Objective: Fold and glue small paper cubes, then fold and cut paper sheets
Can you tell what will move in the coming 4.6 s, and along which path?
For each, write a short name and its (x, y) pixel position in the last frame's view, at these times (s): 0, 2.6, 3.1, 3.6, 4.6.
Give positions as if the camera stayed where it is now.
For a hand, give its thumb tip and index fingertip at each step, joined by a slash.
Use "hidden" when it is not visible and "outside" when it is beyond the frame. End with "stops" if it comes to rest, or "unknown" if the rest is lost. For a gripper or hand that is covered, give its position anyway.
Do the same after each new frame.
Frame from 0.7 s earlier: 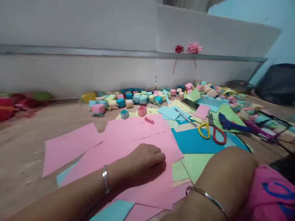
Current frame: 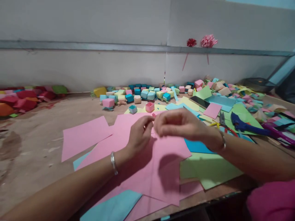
small pink paper strip: (154, 131) (152, 131) (151, 132) (152, 129) (155, 124)
right hand: (157, 134)/(161, 141) (164, 122)/(162, 124) (164, 122)/(162, 124) (166, 124)/(162, 125) (164, 125)/(161, 120)

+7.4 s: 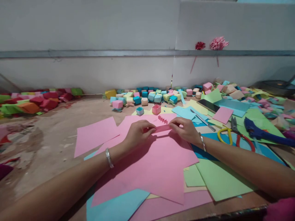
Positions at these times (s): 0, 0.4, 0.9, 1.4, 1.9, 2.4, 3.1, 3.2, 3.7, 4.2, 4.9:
small pink paper strip: (162, 128) (161, 130) (161, 134) (160, 134) (160, 134) (163, 133) (159, 135) (160, 134) (160, 133) stops
left hand: (154, 129)/(156, 130) (152, 130)/(155, 130) (151, 134)/(154, 133) (149, 135)/(151, 135) (152, 136)/(154, 141) (152, 140)/(161, 139) (142, 144)/(143, 150) (147, 143)/(149, 144) (155, 144)/(157, 138) (154, 144)/(156, 140) (158, 138)/(157, 137)
right hand: (171, 125)/(170, 127) (171, 126)/(169, 128) (172, 129)/(172, 132) (172, 129)/(172, 131) (171, 130)/(172, 130) (171, 130)/(172, 130) (171, 130)/(172, 130) (171, 130)/(172, 130) (164, 137)/(165, 141) (172, 136)/(170, 136) (169, 130)/(169, 130)

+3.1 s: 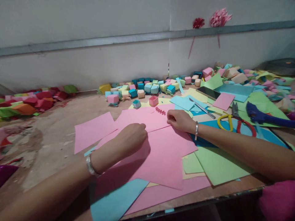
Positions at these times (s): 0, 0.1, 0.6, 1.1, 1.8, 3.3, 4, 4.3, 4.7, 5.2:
left hand: (139, 137)/(141, 143) (144, 135)/(147, 137) (152, 136)/(154, 130) (151, 136)/(153, 132) (155, 130)/(154, 129) (147, 127)/(144, 133) (146, 128)/(141, 134) (143, 129)/(139, 134) (143, 130)/(138, 135) (142, 130)/(137, 134)
right hand: (169, 121)/(170, 121) (169, 121)/(169, 121) (162, 128)/(163, 132) (169, 127)/(167, 127) (167, 122)/(167, 121) (166, 122)/(169, 125) (166, 123)/(170, 127) stops

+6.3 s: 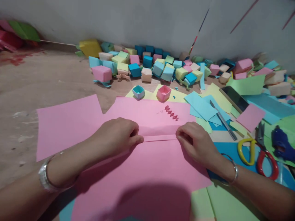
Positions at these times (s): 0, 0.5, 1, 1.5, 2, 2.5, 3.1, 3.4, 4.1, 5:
small pink paper strip: (158, 133) (161, 133) (160, 133) (159, 133) (159, 132) (159, 132) (156, 135) (156, 136) (158, 132) (162, 162)
left hand: (141, 137)/(131, 142) (141, 152)/(149, 153) (152, 156)/(159, 142) (151, 156)/(158, 142) (152, 156)/(159, 143) (156, 161)/(161, 141) (145, 160)/(135, 166) (143, 163)/(139, 165) (158, 167)/(160, 145) (155, 151)/(167, 150)
right hand: (181, 136)/(180, 139) (185, 151)/(183, 156) (178, 148)/(166, 139) (190, 152)/(185, 152) (184, 154)/(176, 149) (179, 152)/(170, 142) (177, 152)/(174, 153) (177, 153)/(171, 152) (179, 137)/(178, 133) (179, 141)/(174, 144)

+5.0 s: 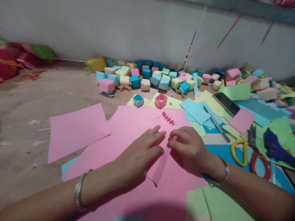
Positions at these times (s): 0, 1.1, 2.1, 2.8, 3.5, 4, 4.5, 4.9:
small pink paper strip: (159, 163) (162, 148) (159, 147) (155, 146) (157, 146) (156, 147) (161, 146) (163, 146)
left hand: (153, 153)/(164, 152) (149, 147)/(146, 153) (145, 148)/(139, 152) (140, 150)/(135, 153) (149, 162)/(148, 165) (138, 162)/(138, 172) (140, 159)/(143, 165) (137, 154)/(148, 153)
right hand: (174, 143)/(170, 147) (174, 147)/(179, 152) (173, 147)/(178, 149) (172, 158)/(171, 160) (180, 160)/(178, 164) (184, 159)/(182, 166) (183, 152)/(182, 159) (180, 145)/(179, 151)

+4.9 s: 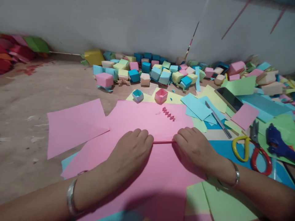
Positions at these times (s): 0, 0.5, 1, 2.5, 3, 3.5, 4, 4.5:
small pink paper strip: (163, 141) (162, 139) (163, 143) (159, 132) (160, 122) (159, 124) (143, 102) (143, 118)
left hand: (137, 149)/(148, 149) (149, 139)/(146, 144) (155, 145)/(152, 152) (141, 126)/(140, 133) unknown
right hand: (180, 141)/(180, 147) (175, 138)/(175, 139) (176, 141)/(168, 137) (179, 139)/(178, 143) (177, 134)/(174, 134) (175, 136)/(172, 132) (153, 120)/(154, 126) (160, 123)/(149, 118)

